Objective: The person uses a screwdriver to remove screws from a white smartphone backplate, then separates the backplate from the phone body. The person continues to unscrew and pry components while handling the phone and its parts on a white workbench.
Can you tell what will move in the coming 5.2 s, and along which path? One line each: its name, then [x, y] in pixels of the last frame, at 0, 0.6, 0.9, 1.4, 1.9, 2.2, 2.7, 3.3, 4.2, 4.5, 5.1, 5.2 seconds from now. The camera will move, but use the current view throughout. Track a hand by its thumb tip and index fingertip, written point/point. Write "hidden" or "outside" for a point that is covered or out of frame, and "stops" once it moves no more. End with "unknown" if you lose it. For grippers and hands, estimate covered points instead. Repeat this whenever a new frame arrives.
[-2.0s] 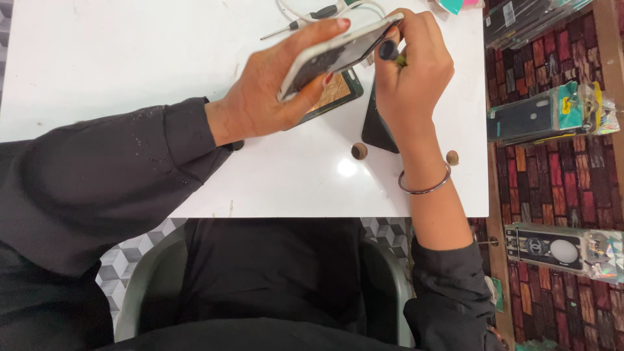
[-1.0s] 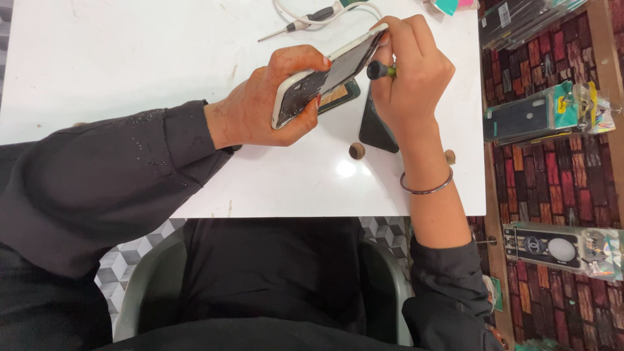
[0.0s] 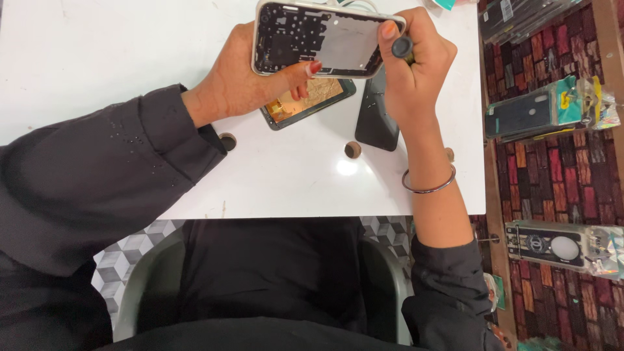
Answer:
white smartphone body frame: [327, 41] [319, 29] [316, 29] [321, 30] [316, 31] [316, 30] [314, 31] [307, 52] [311, 76] [319, 93] [329, 46] [333, 36]
green and black screwdriver: [408, 55] [414, 45] [402, 46] [386, 63] [379, 65] [375, 73] [374, 72] [379, 54] [370, 69] [351, 104] [365, 86] [370, 80]
left hand: [310, 72]/[311, 62] [284, 63]/[300, 19] [286, 53]/[300, 18] [291, 53]/[304, 9] [294, 54]/[307, 7] [294, 56]/[309, 7] [293, 48]/[306, 5] [286, 92]/[290, 31] [286, 120]/[286, 61] [283, 139]/[292, 69] [268, 129]/[266, 82] [277, 129]/[274, 97]
right hand: [384, 26]/[389, 39] [381, 21]/outside [364, 35]/[383, 5] [322, 61]/[375, 0] [326, 66]/[365, 15] [328, 63]/[366, 12] [325, 61]/[368, 5] [326, 52]/[353, 35] [331, 99]/[347, 32] [323, 127]/[313, 52] [331, 88]/[350, 21] [329, 73]/[354, 14]

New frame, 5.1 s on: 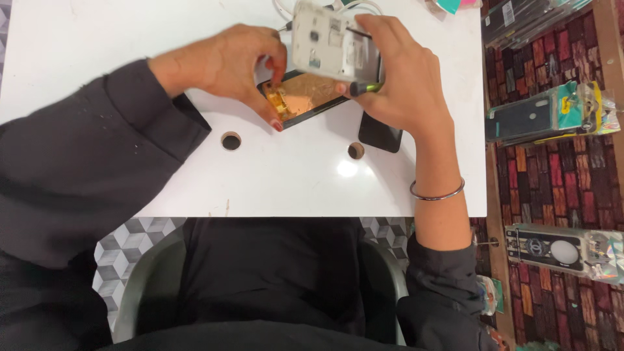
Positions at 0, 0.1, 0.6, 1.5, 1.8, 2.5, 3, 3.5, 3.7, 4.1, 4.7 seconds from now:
white smartphone body frame: [336, 47] [340, 37] [360, 25] [354, 36] [331, 25] [330, 27] [336, 27] [327, 36] [324, 42] [325, 55] [325, 60]
phone display panel with copper backing: [308, 96] [311, 90] [324, 69] [307, 53] [308, 55] [312, 55] [319, 65] [320, 76] [320, 80] [316, 82] [313, 86]
green and black screwdriver: [371, 88] [376, 82] [396, 66] [411, 56] [381, 74] [371, 68] [384, 63] [371, 68] [365, 70] [355, 78] [352, 82]
left hand: [273, 128]/[272, 81] [281, 129]/[279, 96] [299, 83]/[297, 79] [310, 66]/[315, 64] [295, 39]/[300, 34] [302, 32]/[304, 25] [303, 38]/[305, 26] [294, 37]/[297, 25] [288, 44]/[291, 32] [281, 51]/[267, 26] [284, 41]/[270, 29]
right hand: [337, 88]/[357, 23] [336, 74]/[362, 16] [368, 46]/[358, 10] [404, 38]/[348, 26] [344, 73]/[341, 22] [325, 73]/[339, 21] [328, 69]/[352, 11] [318, 84]/[338, 28] [312, 94]/[334, 33] [308, 108]/[334, 45] [309, 115]/[332, 49]

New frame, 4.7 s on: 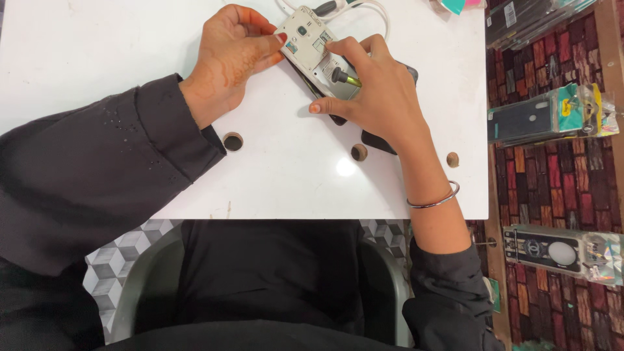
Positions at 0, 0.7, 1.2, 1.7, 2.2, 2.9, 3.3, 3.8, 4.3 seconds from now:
white smartphone body frame: [325, 59] [328, 57] [329, 47] [328, 48] [328, 51] [328, 51] [334, 52] [342, 57] [340, 63]
phone display panel with copper backing: [312, 86] [323, 65] [325, 57] [322, 63] [321, 66] [321, 68] [322, 69] [322, 69] [328, 81]
green and black screwdriver: [352, 81] [363, 74] [371, 63] [369, 64] [369, 64] [370, 64] [374, 61] [375, 51] [370, 55]
left hand: [282, 39]/[268, 26] [299, 38]/[312, 15] [303, 33]/[318, 27] [298, 33]/[315, 24] [298, 36]/[311, 25] [300, 36]/[316, 27] [298, 39]/[306, 16] [300, 36]/[292, 25] [308, 45]/[307, 40]
right hand: [308, 115]/[332, 48] [318, 84]/[333, 49] [332, 61]/[332, 52] [328, 64]/[330, 50] [328, 69]/[331, 53] [328, 70]/[333, 56] [339, 60]/[339, 61] [353, 49]/[343, 59] [349, 56]/[338, 63]

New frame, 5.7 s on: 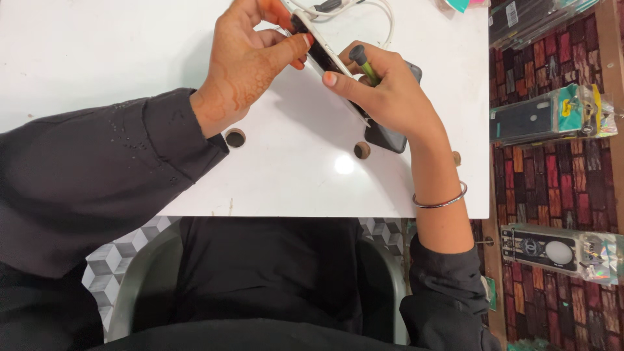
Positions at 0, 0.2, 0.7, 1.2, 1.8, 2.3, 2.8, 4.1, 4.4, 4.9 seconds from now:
white smartphone body frame: [332, 60] [332, 58] [328, 59] [330, 67] [333, 57] [330, 66] [332, 56] [324, 76] [321, 80] [318, 84]
phone display panel with copper backing: [329, 74] [326, 70] [324, 66] [323, 74] [325, 71] [327, 69] [330, 59] hidden hidden hidden
green and black screwdriver: [368, 67] [368, 66] [368, 71] [373, 78] [392, 59] [388, 60] [387, 66] [363, 70] [360, 69] [339, 106]
left hand: [306, 39]/[294, 23] [305, 41]/[293, 12] [314, 55]/[295, 13] [314, 60]/[301, 24] [297, 31]/[296, 21] [303, 46]/[302, 26] [302, 45]/[298, 26] [300, 93]/[299, 76] [296, 97]/[302, 73] [294, 89]/[305, 64]
right hand: [326, 78]/[342, 84] [328, 76]/[344, 84] [324, 84]/[338, 81] [342, 99]/[339, 75] [344, 75]/[365, 71] [354, 55]/[361, 48] [353, 95]/[370, 58] [326, 119]/[341, 55] [324, 119]/[337, 61] [305, 130]/[299, 103]

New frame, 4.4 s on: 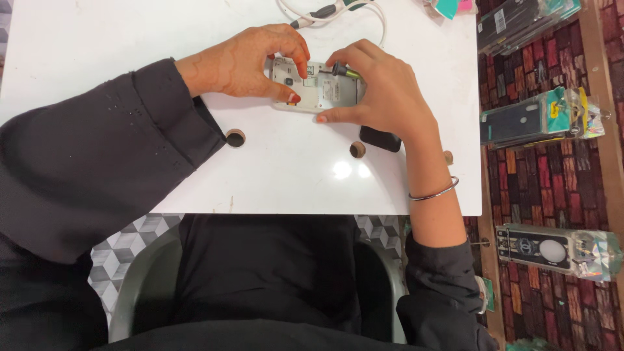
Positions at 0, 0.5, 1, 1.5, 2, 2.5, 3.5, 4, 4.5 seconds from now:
green and black screwdriver: [352, 74] [333, 109] [328, 110] [315, 116] [306, 121] [299, 119] [308, 120] [305, 115] [305, 109]
left hand: [292, 102]/[298, 80] [290, 95]/[301, 70] [288, 97]/[301, 68] [282, 99]/[296, 67] [282, 99]/[296, 66] [282, 95]/[295, 63] stops
right hand: [319, 122]/[330, 67] [301, 132]/[295, 106] [300, 125]/[294, 106] [300, 122]/[290, 109] [302, 120]/[289, 111] [303, 113]/[292, 108] [303, 114]/[286, 108] [303, 113]/[287, 107] [300, 116]/[285, 103]

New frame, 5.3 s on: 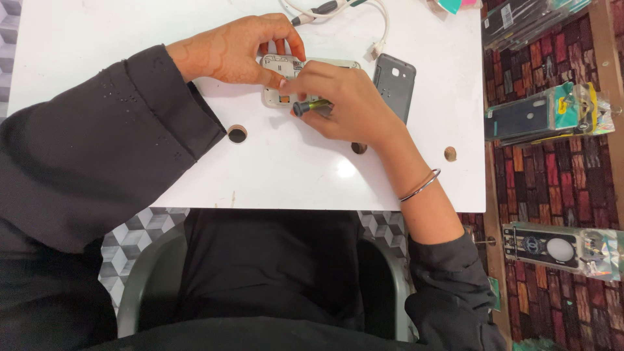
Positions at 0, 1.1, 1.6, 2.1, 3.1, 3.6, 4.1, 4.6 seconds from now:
white smartphone body frame: [311, 84] [308, 84] [308, 79] [308, 74] [309, 71] [307, 76] stops
green and black screwdriver: [316, 105] [334, 84] [336, 69] [333, 61] [334, 56] [332, 63] [323, 64] [319, 57]
left hand: [283, 92]/[297, 59] [285, 93]/[300, 60] [280, 105]/[305, 45] [274, 95]/[305, 42] [277, 95]/[303, 45] [278, 102]/[299, 55] [290, 80]/[298, 63] [292, 83]/[301, 55]
right hand: [302, 113]/[285, 90] [305, 117]/[323, 38] [303, 117]/[315, 49] [303, 111]/[316, 43] [304, 108]/[313, 37] [302, 112]/[312, 45] [288, 99]/[311, 42] [287, 101]/[306, 42]

